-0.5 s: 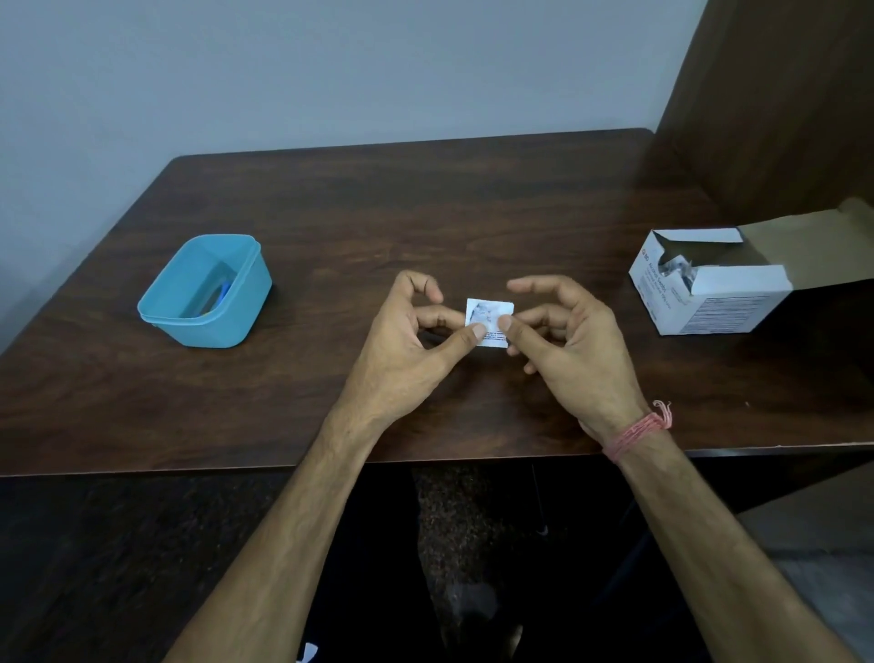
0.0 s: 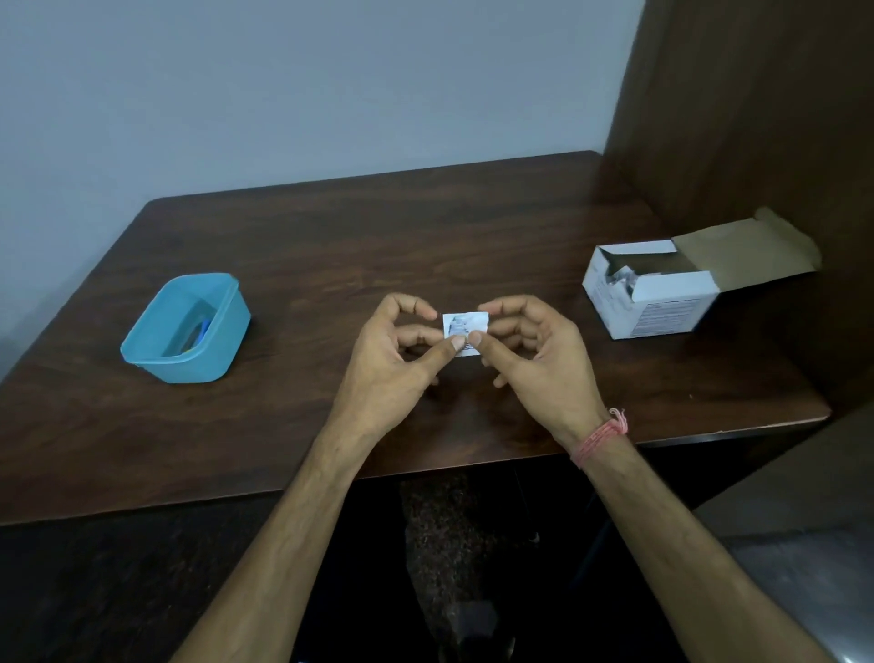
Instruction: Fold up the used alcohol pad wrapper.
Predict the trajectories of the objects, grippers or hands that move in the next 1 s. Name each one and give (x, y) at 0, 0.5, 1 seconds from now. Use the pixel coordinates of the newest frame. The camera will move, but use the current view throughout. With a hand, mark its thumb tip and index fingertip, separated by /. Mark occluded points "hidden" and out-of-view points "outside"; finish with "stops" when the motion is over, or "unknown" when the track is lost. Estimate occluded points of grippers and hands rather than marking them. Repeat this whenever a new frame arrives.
small white alcohol pad wrapper: (466, 331) (708, 396) (769, 625)
left hand: (462, 339)/(434, 322) (691, 404)/(686, 389) (781, 531)/(762, 485)
right hand: (474, 337)/(485, 319) (721, 423)/(708, 407) (784, 651)/(776, 647)

